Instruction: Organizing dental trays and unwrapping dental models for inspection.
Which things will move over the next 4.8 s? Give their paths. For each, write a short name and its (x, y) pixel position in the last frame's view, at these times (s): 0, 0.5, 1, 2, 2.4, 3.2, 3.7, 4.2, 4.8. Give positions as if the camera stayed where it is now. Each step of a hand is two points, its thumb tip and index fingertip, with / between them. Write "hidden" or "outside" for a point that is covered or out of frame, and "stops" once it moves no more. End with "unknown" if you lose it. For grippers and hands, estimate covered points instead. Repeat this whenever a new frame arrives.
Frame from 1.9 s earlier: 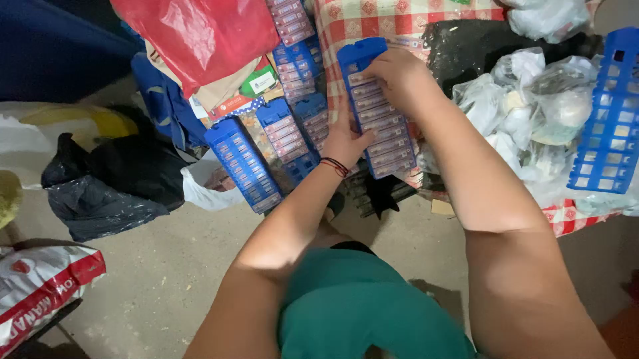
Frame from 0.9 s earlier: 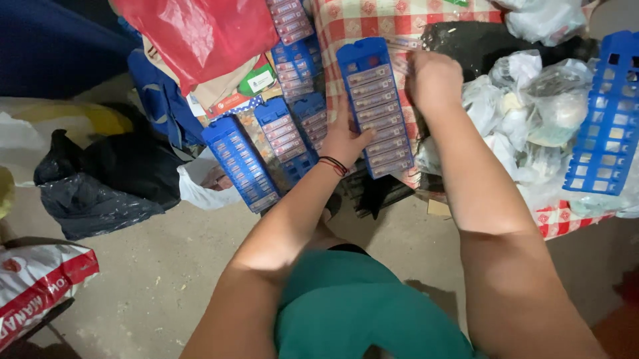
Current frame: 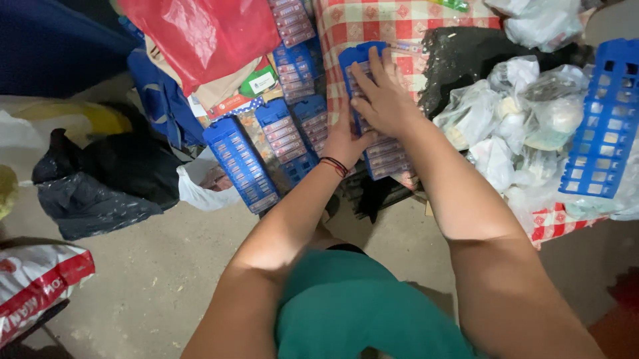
blue tray full of teeth strips: (375, 112) (375, 111) (377, 110) (317, 122) (315, 124) (310, 131) (298, 146) (174, 199) (202, 199)
blue tray partly filled with teeth strips: hidden hidden hidden (377, 110) (377, 110) (377, 110) (332, 133) (176, 166) hidden
pink strip of denture teeth: (360, 68) (365, 67) (370, 67) (307, 75) (304, 75) (300, 83) (277, 102) (142, 169) (186, 175)
pink strip of denture teeth: (408, 47) (397, 46) (403, 88) (373, 75) (366, 77) (372, 81) (315, 102) hidden hidden
left hand: (376, 131)/(344, 93) (372, 131)/(351, 118) (370, 129)/(349, 105) (303, 127)/(310, 119) (299, 128)/(307, 119) (291, 134)/(289, 121) (277, 154)/(276, 148) (164, 207)/(151, 193) (200, 202)/(203, 196)
right hand: (353, 97)/(353, 63) (409, 57)/(404, 32) (400, 104)/(398, 106) (390, 83)/(384, 65) (382, 82)/(377, 66) (376, 121)/(401, 88) (353, 157)/(355, 135) (239, 213)/(235, 180) (257, 189)/(269, 182)

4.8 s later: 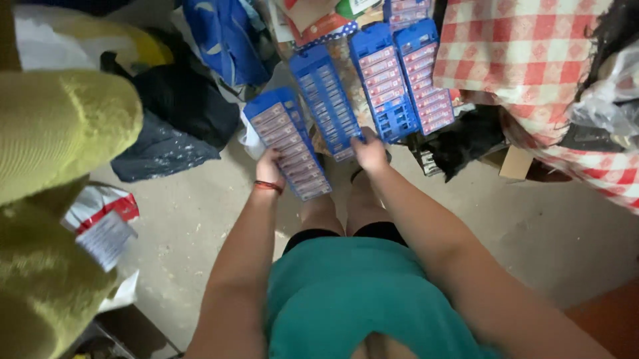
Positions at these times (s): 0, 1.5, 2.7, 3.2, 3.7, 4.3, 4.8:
blue tray full of teeth strips: (288, 145) (304, 91) (336, 98) hidden hidden hidden hidden
blue slotted tray with teeth strips showing through: (326, 103) (336, 99) (339, 91) (331, 97) stops
left hand: (286, 148)/(288, 141) (315, 110)/(311, 94) (331, 84)/(309, 83) (309, 106)/(290, 102) (350, 186)/(334, 163) (240, 357)/(203, 357) outside
right hand: (348, 136)/(357, 129) (357, 118)/(357, 92) (354, 79)/(357, 62) (508, 95)/(516, 80) outside (295, 353)/(245, 332) outside

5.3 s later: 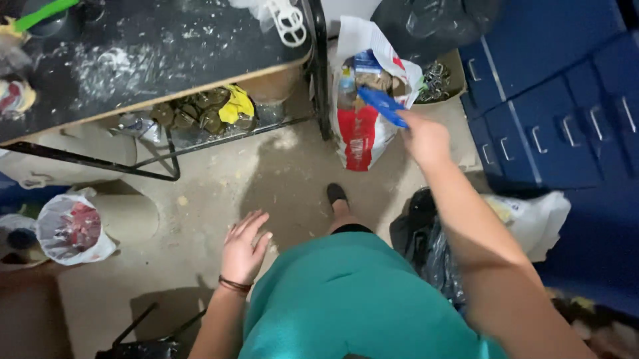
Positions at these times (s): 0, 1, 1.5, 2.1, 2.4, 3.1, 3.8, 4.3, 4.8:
empty blue slotted tray: (384, 107) (359, 59) hidden hidden hidden hidden hidden hidden hidden
left hand: (269, 234)/(269, 215) (268, 183)/(264, 171) outside outside outside outside outside outside outside
right hand: (406, 128)/(396, 113) (356, 78)/(362, 81) outside outside outside outside outside outside outside

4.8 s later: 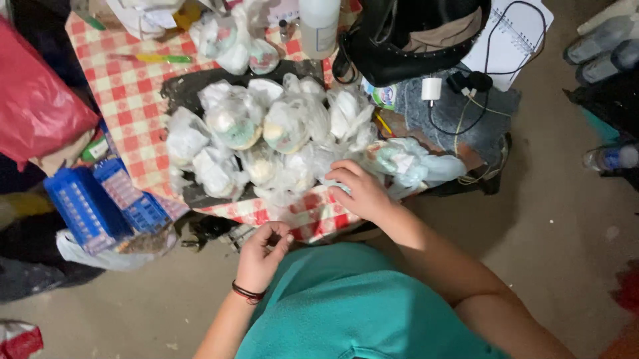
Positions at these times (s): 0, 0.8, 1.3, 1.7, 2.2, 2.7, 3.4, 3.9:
clear plastic bag with dental model: (287, 125) (287, 125) (290, 121) (289, 121) (277, 132) (270, 136) (272, 147) (275, 133)
white knotted bag with dental model: (348, 115) (312, 110) (303, 120) (267, 127) stops
left hand: (291, 239)/(287, 236) (247, 211)/(247, 204) (280, 138)/(276, 126) (286, 137)/(278, 129) (273, 148)/(260, 132) (246, 126)/(248, 128) (246, 125)/(244, 124) (265, 150)/(255, 135)
right hand: (331, 187)/(327, 179) (291, 119)/(299, 112) (329, 110)/(336, 104) (280, 113)/(289, 95) (263, 121)/(259, 116) (281, 129)/(272, 123) (270, 147)/(276, 144) (270, 140)/(282, 135)

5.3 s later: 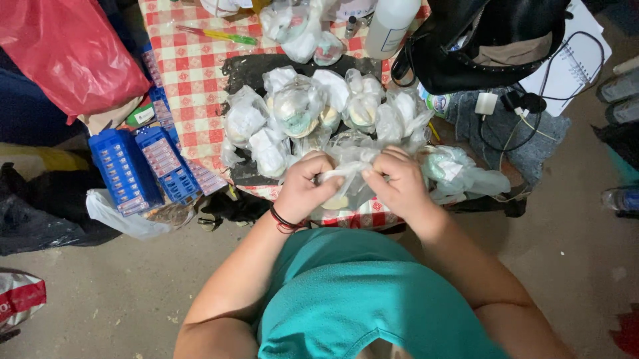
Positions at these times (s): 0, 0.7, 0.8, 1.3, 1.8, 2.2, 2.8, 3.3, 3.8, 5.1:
clear plastic bag with dental model: (346, 181) (349, 201) (350, 204) (352, 174) (333, 117) (335, 113) (350, 120) (349, 124) (331, 109) (334, 100)
left hand: (345, 180)/(329, 184) (334, 187)/(342, 176) (333, 190)/(344, 179) (337, 166)/(346, 156) (277, 97)/(283, 106) (321, 112)/(320, 122) (331, 122)/(334, 129) (325, 137)/(314, 131) (313, 115)/(302, 101) (317, 117)/(318, 116)
right hand: (367, 163)/(376, 181) (361, 197)/(361, 184) (360, 192)/(357, 177) (365, 168)/(356, 160) (382, 99)/(386, 115) (343, 98)/(350, 89) (364, 142)/(374, 121) (394, 142)/(394, 131) (331, 136)/(326, 135) (348, 104)/(363, 113)

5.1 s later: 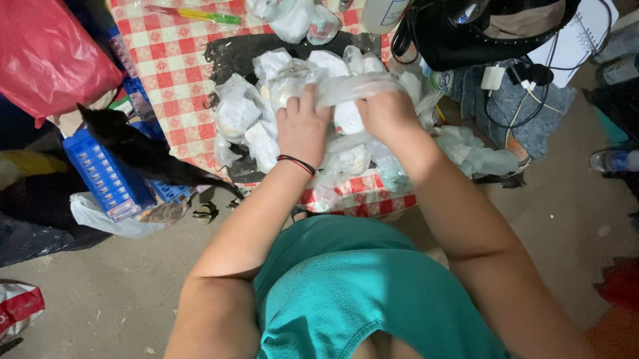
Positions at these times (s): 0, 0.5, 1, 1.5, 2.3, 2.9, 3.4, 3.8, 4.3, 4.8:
clear plastic bag with dental model: (351, 100) (396, 109) (412, 113) (465, 124) stops
white handwritten paper note: (348, 117) (381, 127) (383, 130) (413, 142) (440, 148) (439, 148) (443, 161) (435, 149) (428, 144) (405, 177)
left hand: (323, 111)/(324, 110) (355, 120)/(362, 116) (356, 135)/(367, 112) (371, 131)/(395, 118) (407, 162)/(399, 160) (390, 159)/(388, 166) (408, 191)/(413, 145) (402, 186)/(402, 138) (396, 180)/(396, 132) (396, 183)/(390, 178)
right hand: (355, 94)/(371, 103) (393, 120)/(396, 127) (388, 134)/(394, 125) (416, 145)/(416, 127) (459, 148)/(440, 132) (479, 152)/(498, 143) (477, 138)/(495, 138) (455, 170)/(469, 151) (452, 174)/(477, 124) (417, 175)/(413, 168)

